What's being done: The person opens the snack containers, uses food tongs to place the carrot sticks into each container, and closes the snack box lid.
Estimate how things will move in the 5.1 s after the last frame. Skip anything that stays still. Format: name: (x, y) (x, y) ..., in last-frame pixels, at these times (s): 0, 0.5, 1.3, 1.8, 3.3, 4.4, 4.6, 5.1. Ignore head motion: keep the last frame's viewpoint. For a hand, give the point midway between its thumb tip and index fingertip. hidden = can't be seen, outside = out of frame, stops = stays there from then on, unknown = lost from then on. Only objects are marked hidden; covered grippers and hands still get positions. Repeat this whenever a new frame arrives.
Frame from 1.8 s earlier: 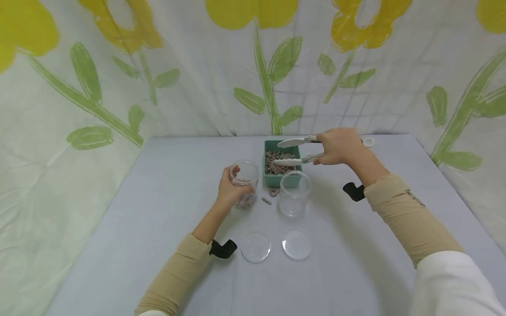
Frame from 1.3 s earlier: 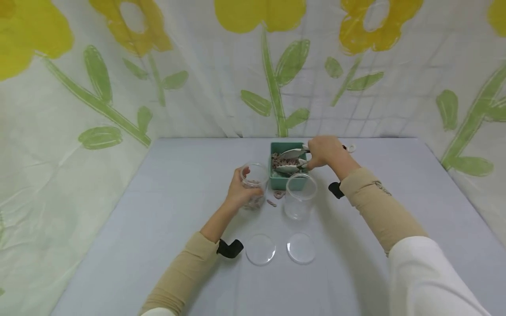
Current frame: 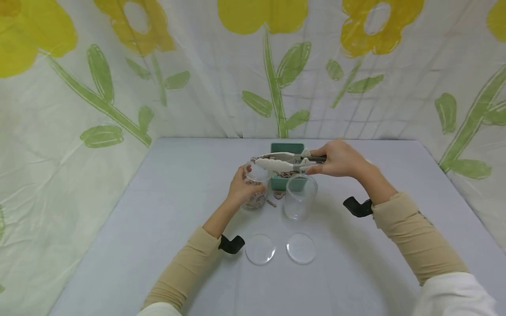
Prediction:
white-tipped food tongs: (297, 162) (300, 155) (326, 151) (321, 154) (310, 150) (308, 160) (308, 161) (314, 159)
left hand: (254, 176) (253, 181) (253, 174) (285, 198) (289, 201) stops
right hand: (305, 165) (304, 160) (333, 161) (325, 160) (305, 156) (309, 166) (309, 167) (315, 166)

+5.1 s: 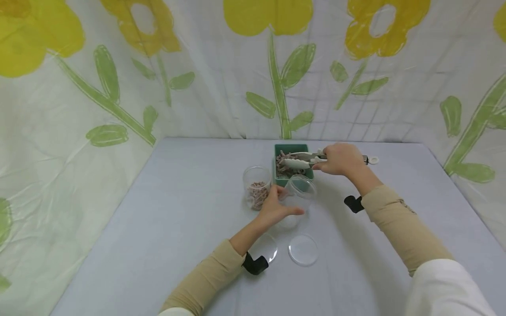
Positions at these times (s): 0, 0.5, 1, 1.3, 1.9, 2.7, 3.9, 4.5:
white-tipped food tongs: (318, 160) (327, 158) (340, 170) (341, 180) (342, 160) (312, 161) stops
bunch of pinkish snack sticks: (288, 159) (297, 152) (303, 162) (304, 175) (290, 202) stops
right hand: (319, 167) (332, 167) (350, 181) (349, 189) (350, 173) (310, 167) (308, 165) (311, 164)

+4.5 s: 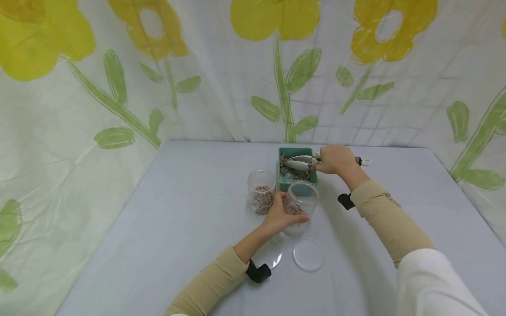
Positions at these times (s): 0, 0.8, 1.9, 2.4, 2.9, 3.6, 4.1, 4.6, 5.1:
white-tipped food tongs: (316, 162) (329, 159) (348, 181) (348, 183) (342, 152) (320, 157) (317, 157) (316, 162) (316, 162)
bunch of pinkish snack sticks: (290, 162) (297, 154) (305, 177) hidden hidden hidden hidden hidden hidden
right hand: (316, 168) (333, 168) (351, 186) (354, 191) (345, 159) (314, 162) (315, 159) (317, 168) (319, 170)

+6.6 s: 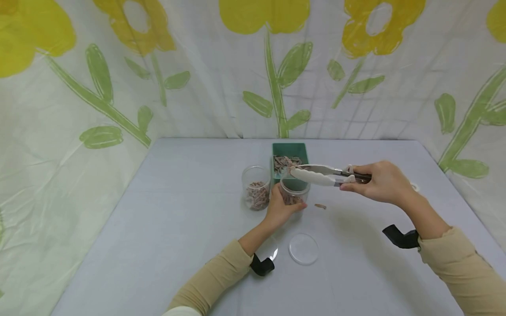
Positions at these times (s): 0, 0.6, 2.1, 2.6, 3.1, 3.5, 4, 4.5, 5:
white-tipped food tongs: (338, 176) (338, 177) (311, 157) (306, 156) (305, 157) (308, 157) (324, 156) (331, 177) (335, 169)
bunch of pinkish snack sticks: hidden hidden hidden (286, 163) (283, 161) (283, 159) (290, 150) (294, 174) hidden
right hand: (343, 179) (345, 184) (306, 159) (303, 159) (306, 164) (310, 165) (329, 161) (338, 182) (342, 181)

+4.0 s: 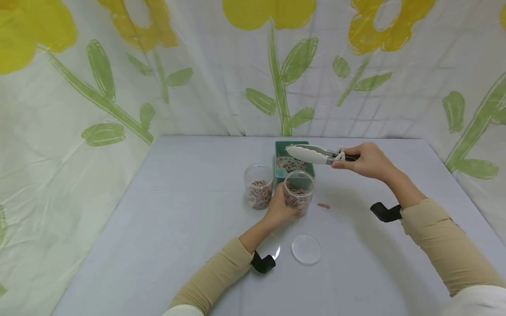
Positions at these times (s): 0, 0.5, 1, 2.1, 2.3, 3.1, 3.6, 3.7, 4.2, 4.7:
white-tipped food tongs: (330, 157) (338, 179) (342, 171) (336, 189) (336, 189) (348, 189) stops
clear plastic jar: (259, 186) (259, 186) (259, 186) (259, 186) (259, 186) (259, 186) (259, 186) (259, 186) (261, 187) (267, 213)
clear round lid: (267, 248) (267, 248) (267, 248) (267, 248) (267, 248) (267, 248) (267, 248) (266, 249) (266, 249) (299, 199)
bunch of pinkish snack sticks: (293, 149) (298, 174) hidden hidden hidden hidden hidden hidden hidden hidden
left hand: (292, 198) (292, 198) (291, 198) (290, 197) (291, 197) (266, 216) (241, 184) (244, 184) (255, 184) (268, 208)
right hand: (333, 160) (342, 182) (347, 181) (331, 189) (331, 189) (341, 183) (272, 238) (264, 242) (261, 246) (296, 202)

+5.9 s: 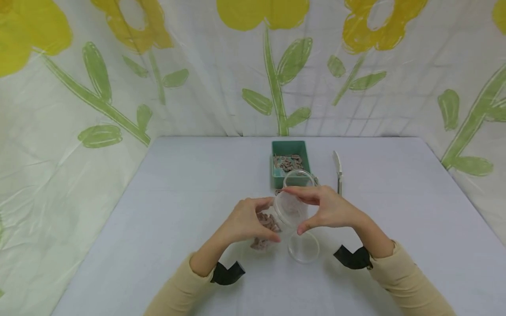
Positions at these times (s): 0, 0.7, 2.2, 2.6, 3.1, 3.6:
clear plastic jar: (272, 224) (272, 215) (278, 216) (272, 209) (254, 194) (253, 192)
clear round lid: (291, 208) (290, 205) (290, 200) (277, 196) (253, 181) (253, 180)
left hand: (276, 219) (274, 214) (280, 210) (270, 206) (250, 192) (251, 191)
right hand: (288, 211) (287, 206) (286, 198) (286, 197) (294, 240) (296, 249)

